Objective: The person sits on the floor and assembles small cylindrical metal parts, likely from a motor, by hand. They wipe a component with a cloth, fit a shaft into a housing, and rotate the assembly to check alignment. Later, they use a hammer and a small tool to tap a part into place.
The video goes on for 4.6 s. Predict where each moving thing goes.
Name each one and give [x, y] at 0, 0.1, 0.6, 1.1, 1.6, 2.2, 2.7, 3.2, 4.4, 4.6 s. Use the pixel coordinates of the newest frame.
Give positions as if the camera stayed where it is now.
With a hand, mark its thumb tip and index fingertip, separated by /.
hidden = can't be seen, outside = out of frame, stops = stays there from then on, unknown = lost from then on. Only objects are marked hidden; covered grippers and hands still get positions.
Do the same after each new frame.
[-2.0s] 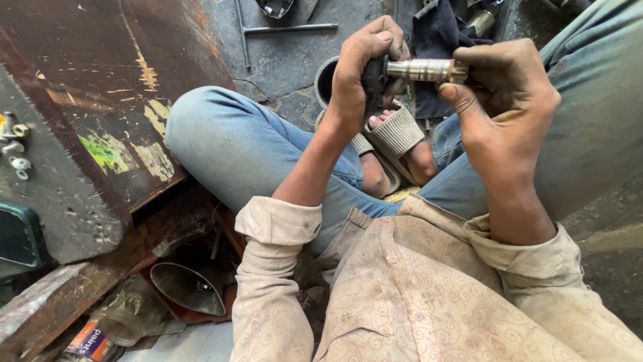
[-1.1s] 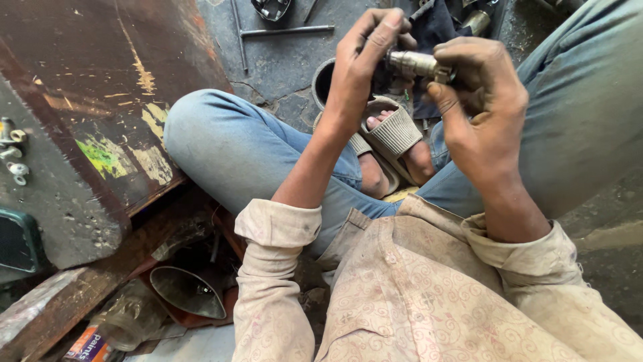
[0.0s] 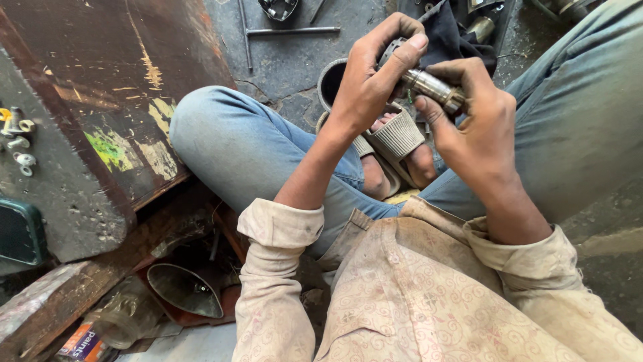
black round motor housing: [394, 58] [395, 60] [394, 70] [372, 78] [369, 84] [370, 89] [369, 88] [375, 91] [370, 92] [379, 102]
silver metal shaft with gear end: [434, 88] [437, 90] [444, 58] [427, 71] [421, 78] [423, 80] [424, 81] [423, 86] [416, 90] [420, 101]
left hand: [419, 40]/[419, 47] [420, 45]/[420, 50] [396, 24]/[416, 32] [368, 10]/[384, 57] [375, 17]/[382, 58] [377, 23]/[382, 65] [375, 25]/[380, 66] [384, 30]/[385, 69] [383, 28]/[382, 66] [397, 48]/[389, 74]
right hand: [421, 95]/[436, 72] [422, 89]/[437, 70] [453, 74]/[477, 33] [437, 83]/[452, 49] [430, 86]/[449, 63] [433, 81]/[447, 78] [448, 70]/[457, 83] [440, 78]/[452, 87] [435, 87]/[441, 94] [452, 80]/[435, 121]

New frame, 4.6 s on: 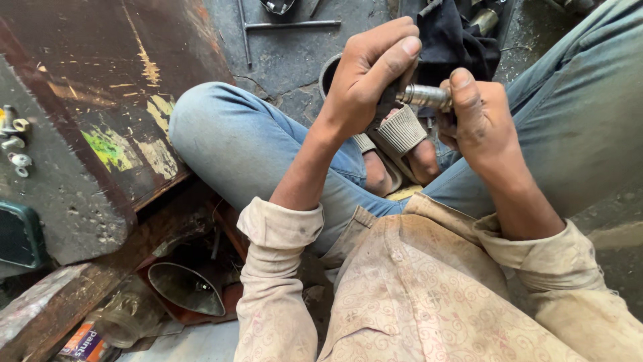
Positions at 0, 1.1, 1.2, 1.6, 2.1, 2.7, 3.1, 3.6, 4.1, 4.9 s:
black round motor housing: [388, 99] [379, 98] [376, 93] [362, 88] [365, 87] [373, 95] [367, 93] stops
silver metal shaft with gear end: [429, 97] [425, 97] [424, 92] [414, 83] [416, 86] [419, 93] [416, 91] [420, 90] [419, 94] [412, 94]
left hand: [408, 42]/[398, 69] [399, 35]/[392, 72] [394, 31]/[390, 68] [379, 25]/[377, 64] [378, 22]/[378, 66] [396, 33]/[386, 69] [387, 22]/[382, 67] [386, 23]/[386, 68] [388, 24]/[385, 69] [385, 28]/[381, 70]
right hand: [463, 76]/[443, 118] [456, 81]/[438, 115] [457, 78]/[432, 100] [428, 93]/[446, 65] [421, 101]/[436, 64] [434, 91]/[436, 102] [433, 100]/[439, 77] [417, 107]/[439, 74] [422, 98]/[437, 76] [429, 107]/[434, 84]

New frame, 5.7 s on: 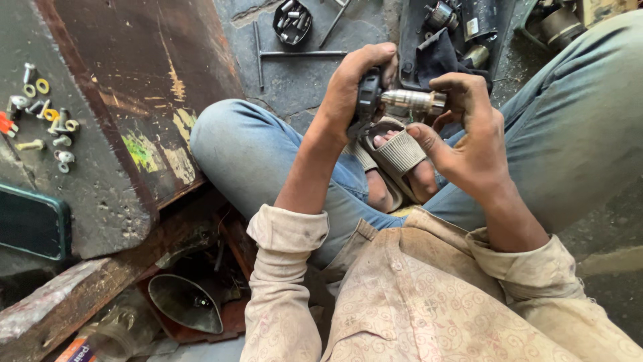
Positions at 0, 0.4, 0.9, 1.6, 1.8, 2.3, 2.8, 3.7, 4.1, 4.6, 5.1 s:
right hand: [415, 128]/[442, 91] [424, 108]/[440, 97] [422, 103]/[434, 83] [421, 114]/[437, 74] [425, 111]/[439, 74] [429, 111]/[442, 79] [427, 111]/[442, 80] [426, 113]/[446, 76] [423, 113]/[444, 92] [425, 112]/[444, 73] [427, 107]/[444, 88]

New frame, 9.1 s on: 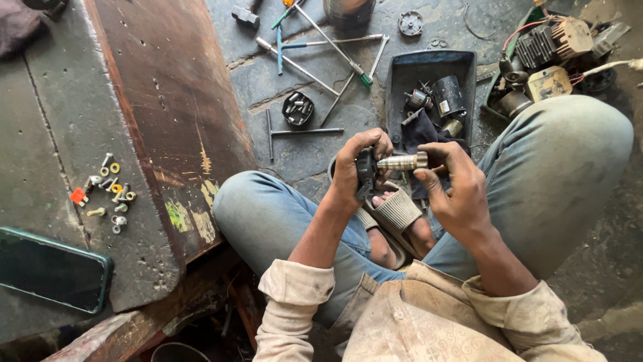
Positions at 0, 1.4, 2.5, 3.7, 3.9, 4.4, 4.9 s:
right hand: [415, 167]/[425, 148] [420, 167]/[433, 173] [411, 175]/[421, 151] [410, 170]/[422, 148] [409, 172]/[420, 145] [423, 169]/[424, 147] [418, 167]/[430, 155]

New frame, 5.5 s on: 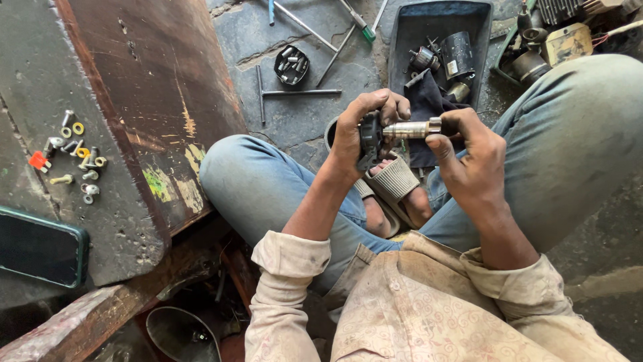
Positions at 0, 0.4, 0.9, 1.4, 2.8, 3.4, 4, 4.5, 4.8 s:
left hand: [377, 90]/[380, 122] [375, 90]/[382, 119] [371, 87]/[378, 119] [369, 89]/[380, 118] [372, 90]/[381, 119] [372, 91]/[380, 120] [374, 91]/[403, 107] [367, 81]/[407, 115] [370, 83]/[403, 122]
right hand: [425, 133]/[441, 120] [421, 138]/[440, 106] [426, 139]/[439, 104] [426, 137]/[439, 112] [427, 138]/[442, 114] [428, 130]/[445, 121] [422, 138]/[432, 111] [422, 137]/[436, 116] [417, 141]/[439, 123]

